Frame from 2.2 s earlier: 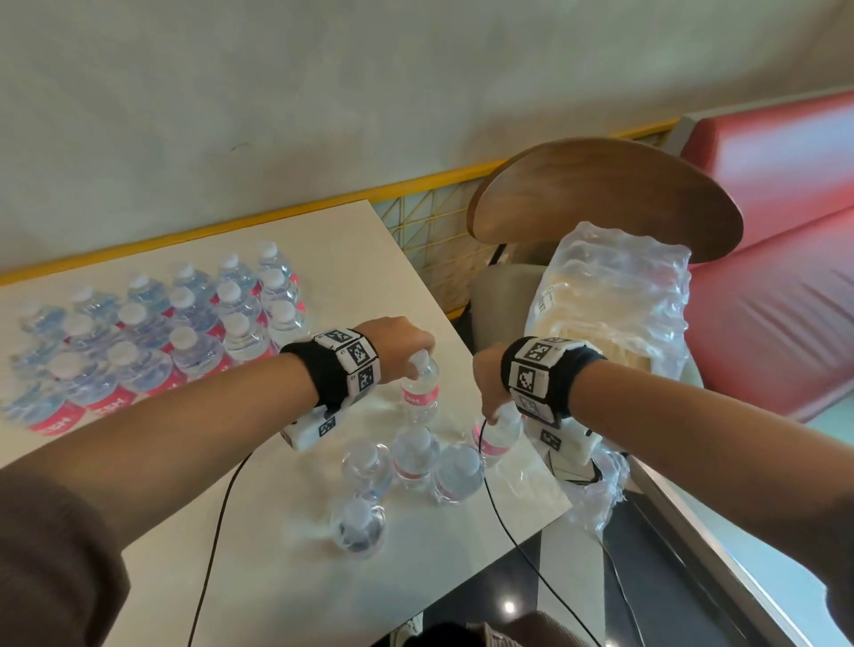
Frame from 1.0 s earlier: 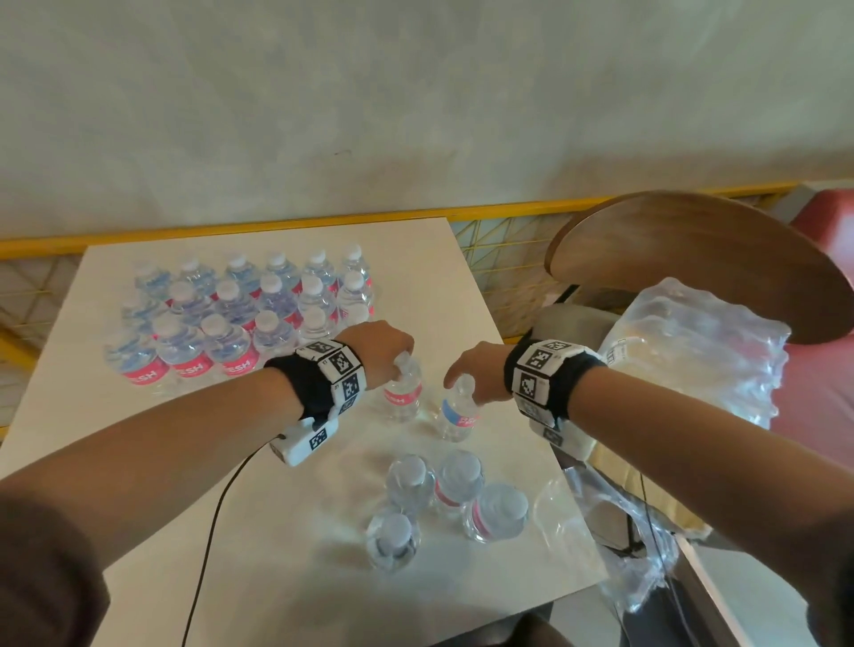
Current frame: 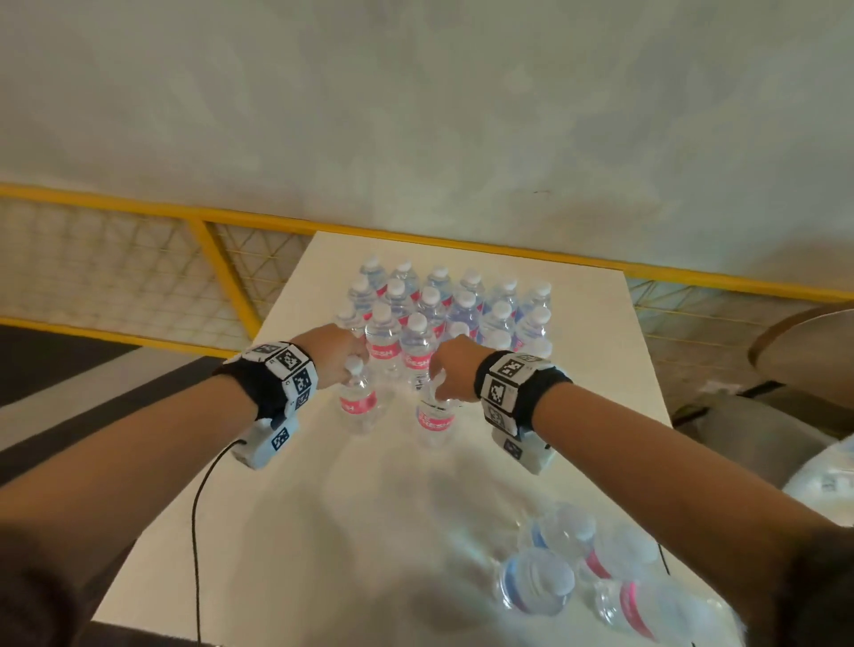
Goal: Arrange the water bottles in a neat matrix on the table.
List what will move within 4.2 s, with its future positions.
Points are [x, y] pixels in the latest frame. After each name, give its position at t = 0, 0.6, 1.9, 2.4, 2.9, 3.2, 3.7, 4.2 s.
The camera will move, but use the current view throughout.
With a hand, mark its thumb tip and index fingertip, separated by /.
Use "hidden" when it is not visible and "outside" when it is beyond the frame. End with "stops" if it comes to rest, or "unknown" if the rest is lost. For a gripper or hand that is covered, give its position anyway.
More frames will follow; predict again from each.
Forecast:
small water bottle with pink and blue label: [356, 394] [332, 378] [328, 361] [326, 360] [326, 360] [330, 363] [328, 361] [325, 351]
small water bottle with pink and blue label: [435, 407] [372, 385] [361, 367] [360, 366] [360, 367] [362, 369] [361, 368] [368, 399]
left hand: [353, 376]/[364, 362] [338, 376]/[345, 347] [334, 347]/[341, 333] [342, 358]/[331, 316] [343, 355]/[338, 321] [348, 360]/[348, 349] [346, 363]/[328, 342] [450, 394]/[461, 349]
right hand: [435, 389]/[430, 368] [378, 375]/[375, 353] [365, 368]/[379, 336] [361, 371]/[380, 338] [361, 368]/[376, 336] [364, 370]/[381, 342] [366, 374]/[385, 347] [566, 423]/[564, 401]

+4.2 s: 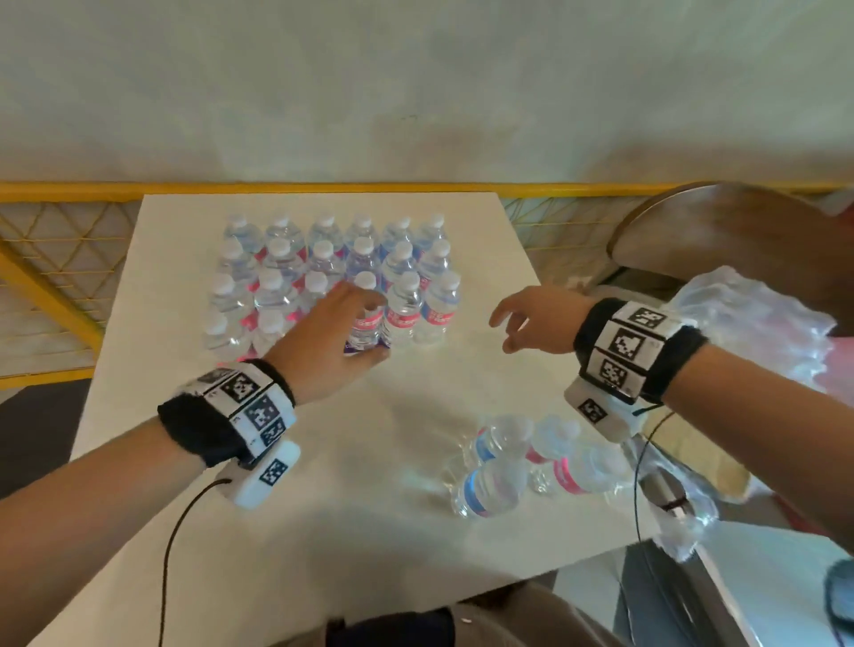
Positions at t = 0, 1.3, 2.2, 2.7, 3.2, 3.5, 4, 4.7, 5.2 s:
small water bottle with pink and blue label: [499, 440] [350, 379] [338, 360] [336, 362] [333, 367] [328, 361] [326, 351] [327, 342] [327, 342]
small water bottle with pink and blue label: [550, 442] [459, 394] [440, 387] [396, 375] [382, 361] [375, 355] [371, 350] stops
left hand: [385, 350]/[384, 301] [376, 354]/[344, 338] [356, 338]/[347, 314] [330, 347]/[333, 342] [333, 351]/[341, 334] [326, 338]/[327, 340] [325, 322]/[330, 318] [202, 269]/[187, 257] [211, 319]/[208, 314]
right hand: [500, 347]/[492, 327] [471, 370]/[449, 357] [443, 369]/[446, 336] [402, 347]/[399, 332] [394, 353]/[381, 319] [383, 347]/[373, 315] [377, 341]/[370, 311] [424, 297]/[438, 265] [437, 291]/[447, 276]

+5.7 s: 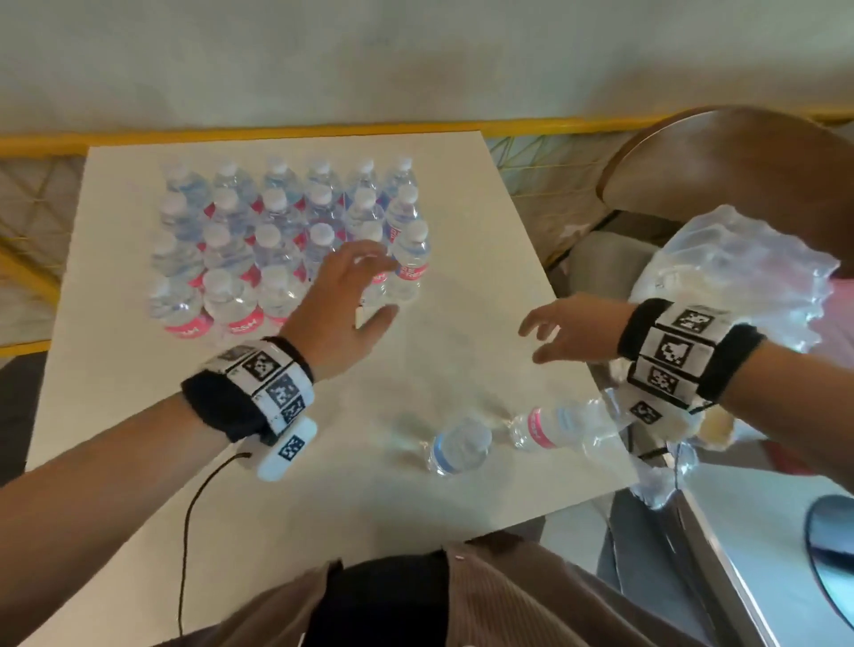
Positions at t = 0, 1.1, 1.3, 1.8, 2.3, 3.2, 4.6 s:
small water bottle with pink and blue label: [458, 447] [376, 318] [377, 319] [380, 307] stops
small water bottle with pink and blue label: [552, 427] [444, 326] [443, 322] [426, 300] [416, 292] stops
left hand: [396, 307]/[398, 268] [390, 303]/[388, 280] [395, 290]/[386, 270] [393, 284]/[397, 266] [388, 269]/[394, 265] [394, 276]/[396, 251] [168, 291]/[181, 281]
right hand: [526, 356]/[520, 334] [462, 309]/[440, 297] [454, 318]/[446, 285] [427, 289]/[440, 268] [422, 290]/[419, 254] [428, 285]/[423, 256] [423, 218]/[418, 254]

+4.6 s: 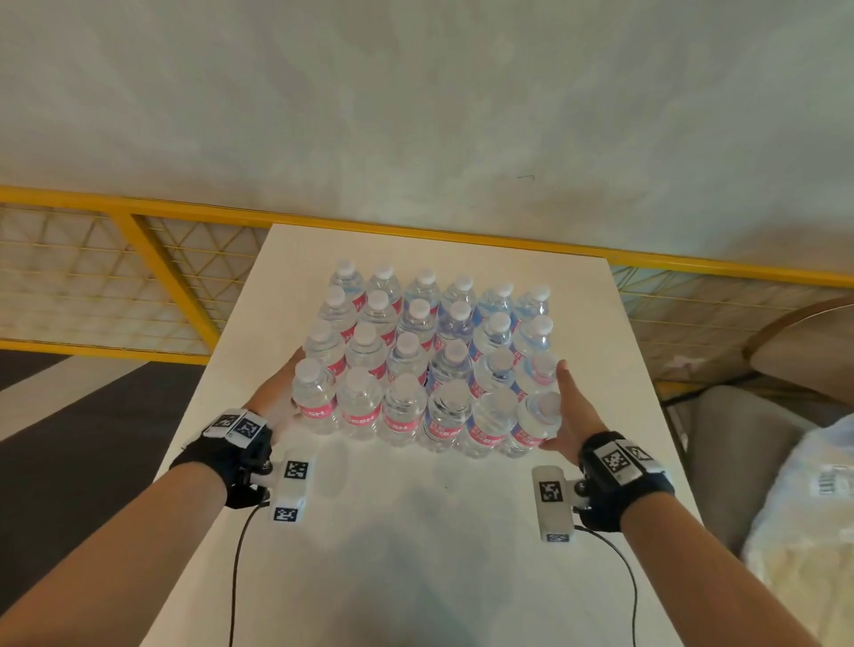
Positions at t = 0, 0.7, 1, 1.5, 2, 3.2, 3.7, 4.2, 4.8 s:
left hand: [308, 373]/[322, 368] [505, 423]/[519, 382] [512, 411]/[526, 385] [513, 410]/[524, 387] [438, 383]/[439, 348] [418, 396]/[394, 388] [307, 347]/[311, 323] [318, 388]/[313, 359] [271, 329]/[293, 309]
right hand: [556, 356]/[535, 381] [543, 430]/[543, 390] [544, 425]/[543, 393] [542, 422]/[545, 389] [511, 402]/[506, 371] [460, 399]/[443, 375] [416, 382]/[409, 352] [344, 388]/[341, 368] [351, 300]/[360, 283]

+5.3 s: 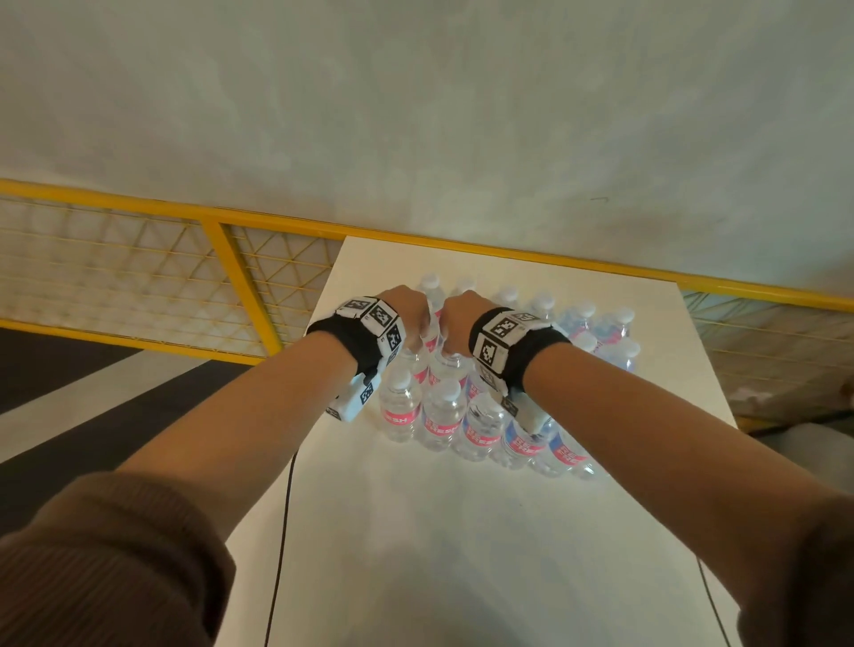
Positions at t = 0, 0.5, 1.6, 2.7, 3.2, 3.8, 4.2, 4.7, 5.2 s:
left hand: [418, 342]/[422, 334] [425, 343]/[425, 328] [441, 320]/[436, 306] [596, 363]/[598, 338] [604, 391]/[593, 370] [568, 350]/[569, 338] [565, 351]/[566, 331] [550, 297]/[538, 272] [506, 328]/[504, 311]
right hand: [444, 352]/[448, 339] [446, 339]/[445, 333] [484, 326]/[480, 307] [645, 377]/[635, 354] [639, 395]/[633, 369] [623, 355]/[613, 333] [624, 355]/[614, 335] [601, 323]/[594, 299] [555, 327]/[543, 317]

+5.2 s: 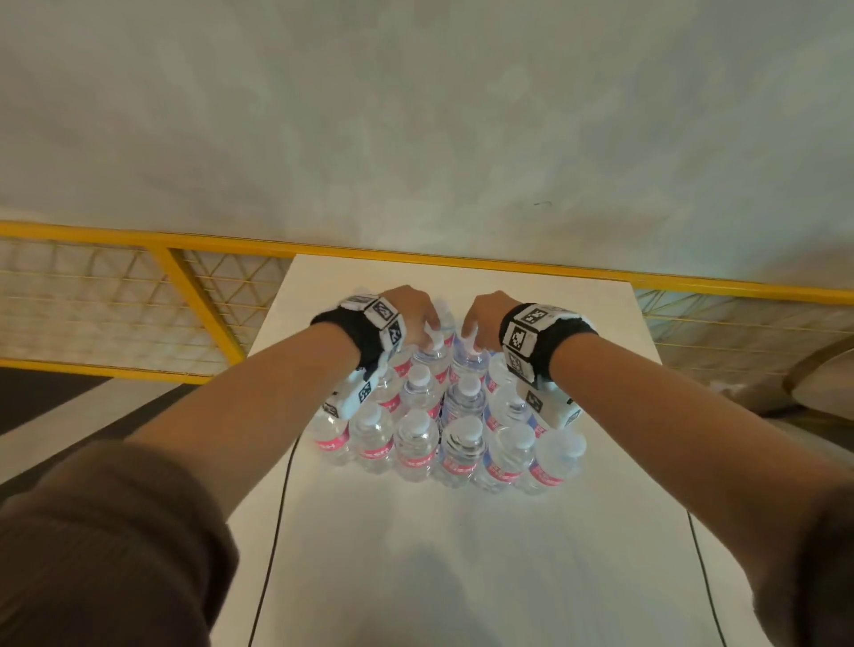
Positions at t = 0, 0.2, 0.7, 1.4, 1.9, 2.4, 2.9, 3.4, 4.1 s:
left hand: [432, 344]/[434, 326] [433, 342]/[436, 329] [341, 332]/[332, 347] [350, 291]/[346, 303] [357, 337]/[348, 309] [479, 427]/[487, 416] [535, 444]/[541, 426] [532, 436]/[542, 422] [410, 419]/[409, 404]
right hand: [481, 341]/[472, 330] [477, 337]/[468, 327] [392, 335]/[383, 318] [506, 317]/[517, 301] [516, 362]/[519, 335] [524, 439]/[503, 422] [568, 455]/[553, 429] [571, 446]/[550, 424] [572, 448]/[559, 421]

